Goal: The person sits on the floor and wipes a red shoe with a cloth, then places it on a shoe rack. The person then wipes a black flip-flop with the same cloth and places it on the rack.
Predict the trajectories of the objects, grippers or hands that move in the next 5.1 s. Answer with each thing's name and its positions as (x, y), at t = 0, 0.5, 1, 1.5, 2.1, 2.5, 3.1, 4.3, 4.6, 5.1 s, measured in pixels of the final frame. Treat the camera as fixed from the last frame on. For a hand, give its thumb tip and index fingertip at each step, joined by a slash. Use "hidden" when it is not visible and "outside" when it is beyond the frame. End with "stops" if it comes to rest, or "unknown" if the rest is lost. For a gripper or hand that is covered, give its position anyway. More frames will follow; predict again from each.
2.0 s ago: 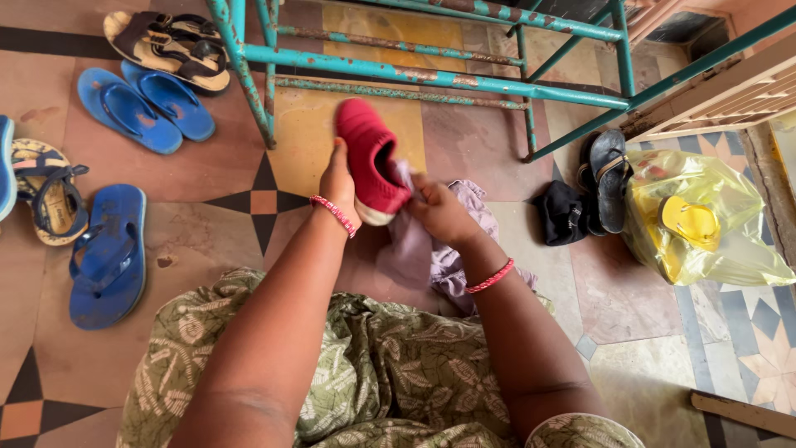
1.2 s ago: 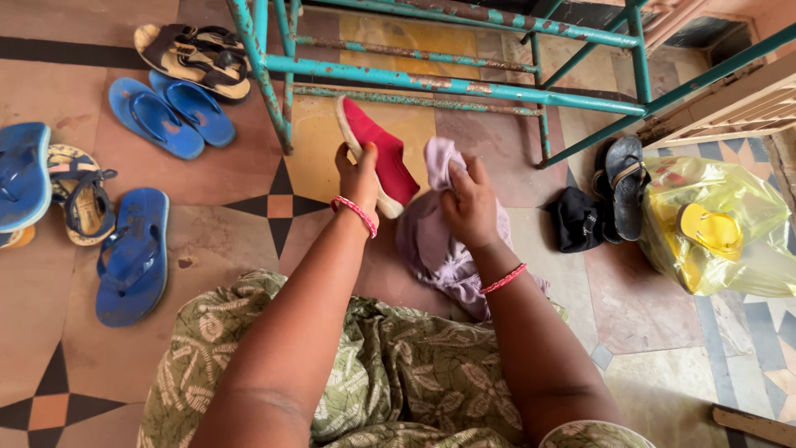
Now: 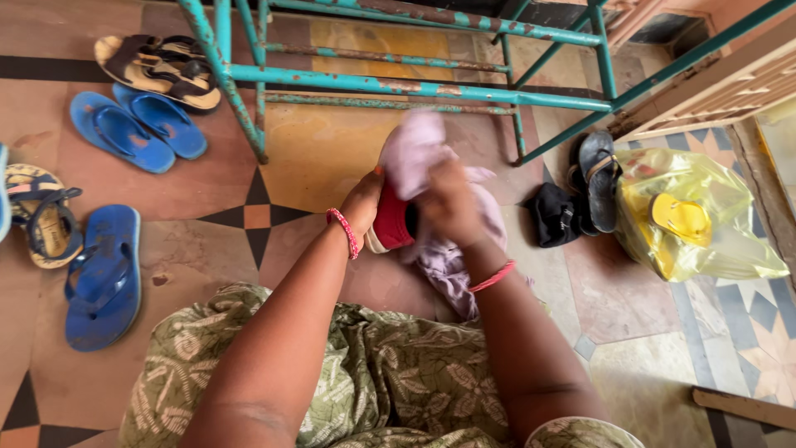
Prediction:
red shoe with white sole: (393, 214) (408, 201) (421, 177) (381, 174) (391, 167) (392, 171) (395, 176) (374, 166) (388, 211) (387, 235)
lilac cloth: (442, 212) (450, 242) (445, 234) (439, 229) (436, 233) (441, 222) (439, 235) (430, 238) (442, 214) (449, 214)
left hand: (378, 165)/(398, 170) (383, 171)/(419, 187) (414, 223)/(388, 155) (383, 178)/(384, 181) (393, 187)/(372, 166) (396, 206)/(377, 174) (387, 199)/(379, 155) (356, 147)/(369, 164) (388, 176)/(391, 172) (397, 186)/(401, 196)
right hand: (419, 188)/(420, 177) (452, 170)/(452, 151) (467, 168)/(476, 153) (419, 198)/(407, 173) (443, 187)/(444, 152) (413, 204)/(398, 186) (444, 182)/(442, 169) (430, 201)/(417, 183) (414, 212)/(397, 182) (415, 199)/(403, 174)

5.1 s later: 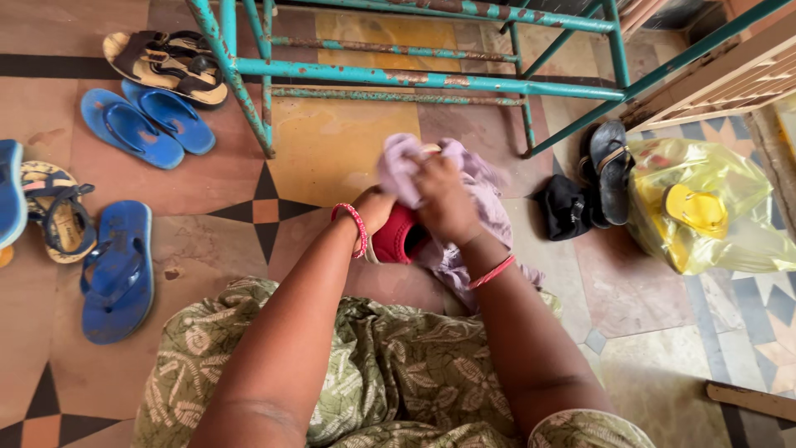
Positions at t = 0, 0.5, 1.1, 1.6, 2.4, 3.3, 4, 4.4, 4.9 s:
red shoe with white sole: (396, 230) (394, 188) (361, 154) (360, 150) (409, 176) (418, 199) (366, 155) (352, 141) (355, 145)
lilac cloth: (458, 209) (452, 224) (431, 238) (435, 230) (452, 231) (455, 244) (424, 241) (428, 230) (430, 229)
left hand: (405, 180)/(409, 190) (367, 152)/(407, 162) (354, 145)/(343, 139) (351, 148)/(325, 142) (391, 160)/(397, 155) (397, 168)/(429, 181) (364, 154)/(345, 152) (346, 148)/(329, 146) (340, 147)/(333, 136)
right hand: (423, 193)/(412, 169) (432, 188)/(429, 155) (434, 193)/(419, 177) (441, 194)/(428, 172) (461, 172)/(457, 144) (459, 163)/(457, 144) (426, 180)/(413, 171) (416, 211)/(400, 190) (448, 195)/(434, 175)

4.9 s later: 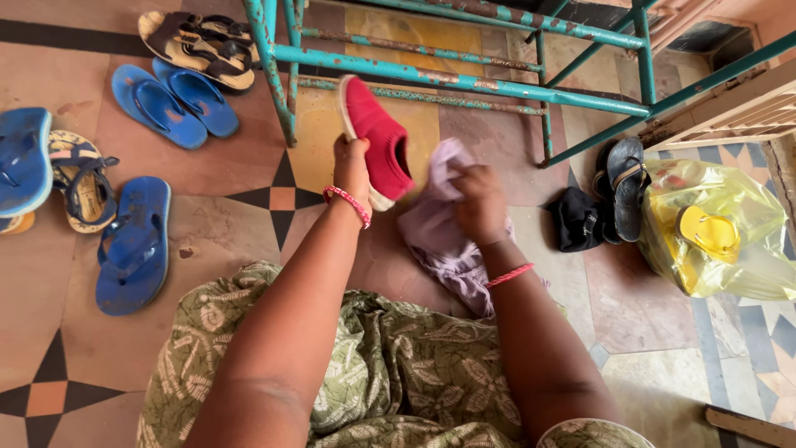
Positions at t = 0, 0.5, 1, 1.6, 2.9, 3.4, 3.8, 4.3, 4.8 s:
red shoe with white sole: (377, 141) (423, 182) (423, 215) (395, 159) (394, 151) (422, 175) (429, 216) (431, 199) (447, 189)
lilac cloth: (445, 229) (467, 229) (472, 212) (438, 246) (452, 223) (458, 237) (467, 238) (473, 248) (465, 252)
left hand: (362, 141)/(356, 130) (407, 160)/(414, 163) (418, 168)/(434, 181) (375, 145)/(402, 142) (374, 145)/(403, 143) (417, 170)/(424, 155) (430, 180)/(432, 184) (416, 161)/(448, 182) (437, 164)/(412, 145)
right hand: (465, 197)/(454, 176) (475, 182)/(478, 161) (471, 184)/(460, 158) (435, 204)/(421, 183) (439, 211)/(437, 189) (472, 188)/(457, 175) (479, 183)/(469, 155) (461, 181)/(473, 145) (470, 182)/(471, 164)

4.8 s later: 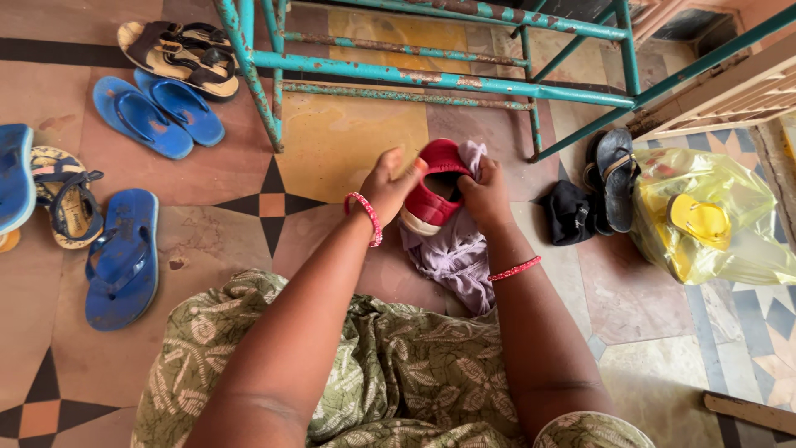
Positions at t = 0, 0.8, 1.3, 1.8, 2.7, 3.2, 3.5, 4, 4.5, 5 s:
red shoe with white sole: (435, 187) (417, 178) (384, 176) (397, 179) (409, 166) (416, 183) (419, 183) (408, 187) (405, 187) (375, 179)
lilac cloth: (456, 249) (450, 232) (456, 227) (459, 230) (462, 226) (461, 225) (458, 226) (460, 228) (485, 219) (480, 206)
left hand: (424, 162)/(399, 144) (399, 172)/(400, 175) (409, 176)/(403, 189) (402, 192)/(394, 192) (402, 183)/(394, 145) (385, 184)/(413, 153) (383, 182)/(410, 153) (383, 179)/(407, 156) (390, 210)/(392, 164) (388, 177)/(381, 190)
right hand: (458, 179)/(459, 160) (464, 189)/(457, 156) (429, 210)/(416, 175) (445, 204)/(438, 179) (461, 183)/(456, 152) (449, 192)/(446, 166) (467, 189)/(459, 162) (439, 198)/(435, 175) (440, 205)/(435, 177) (420, 206)/(412, 176)

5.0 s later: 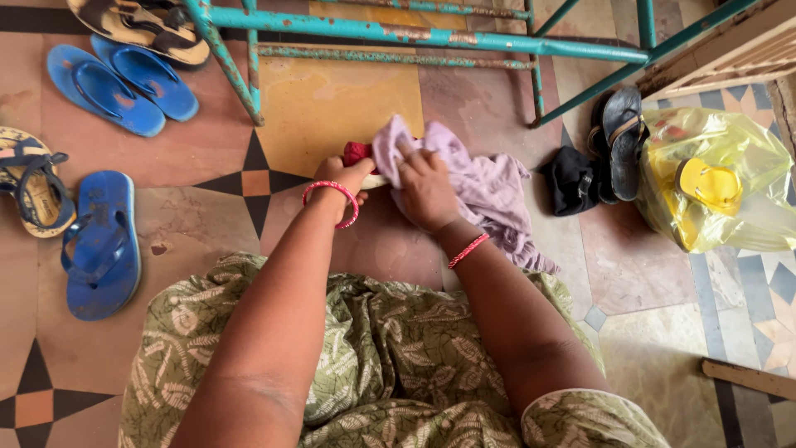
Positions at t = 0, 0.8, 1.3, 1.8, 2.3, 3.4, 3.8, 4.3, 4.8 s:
red shoe with white sole: (361, 162) (387, 157) (393, 156) (396, 181) (400, 166) (379, 150) (364, 139) (385, 156) (406, 173)
lilac cloth: (470, 187) (472, 197) (470, 201) (473, 201) (479, 204) (478, 200) (469, 194) (466, 185) (467, 206)
left hand: (374, 160)/(367, 174) (398, 181)/(375, 143) (393, 179)/(374, 135) (379, 166)/(392, 153) (368, 164)/(391, 143) (371, 144)/(358, 158) (379, 141)/(364, 151) (399, 171)/(381, 149) (378, 167)/(389, 147)
right hand: (408, 189)/(398, 158) (422, 180)/(416, 140) (436, 180)/(429, 145) (433, 184)/(429, 156) (442, 176)/(446, 147) (427, 177)/(427, 148) (399, 191)/(392, 149) (414, 185)/(404, 157) (451, 162)/(445, 144)

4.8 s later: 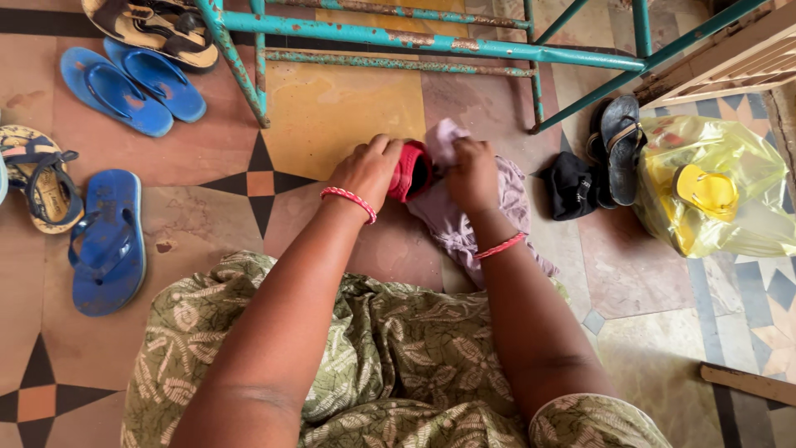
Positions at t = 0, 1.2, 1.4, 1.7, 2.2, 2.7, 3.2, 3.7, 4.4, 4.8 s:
red shoe with white sole: (410, 171) (378, 151) (382, 150) (378, 150) (390, 158) (404, 167) (401, 179) (380, 163) (356, 140) (387, 161)
lilac cloth: (470, 205) (479, 195) (483, 197) (479, 198) (472, 187) (463, 202) (477, 193) (483, 199) (474, 191) (487, 204)
left hand: (383, 164)/(395, 144) (379, 152)/(368, 169) (377, 152)/(366, 169) (387, 154)/(375, 162) (394, 156)/(378, 133) (380, 159)/(397, 136) (382, 168)/(398, 156) (375, 184)/(358, 144) (364, 140)/(357, 157) (363, 179)/(362, 153)
right hand: (456, 160)/(450, 142) (424, 183)/(421, 160) (429, 182)/(430, 151) (419, 184)/(412, 149) (413, 181)/(414, 162) (450, 159)/(446, 132) (424, 173)/(425, 139) (414, 191)/(420, 161) (404, 186)/(394, 154) (453, 174)/(459, 141)

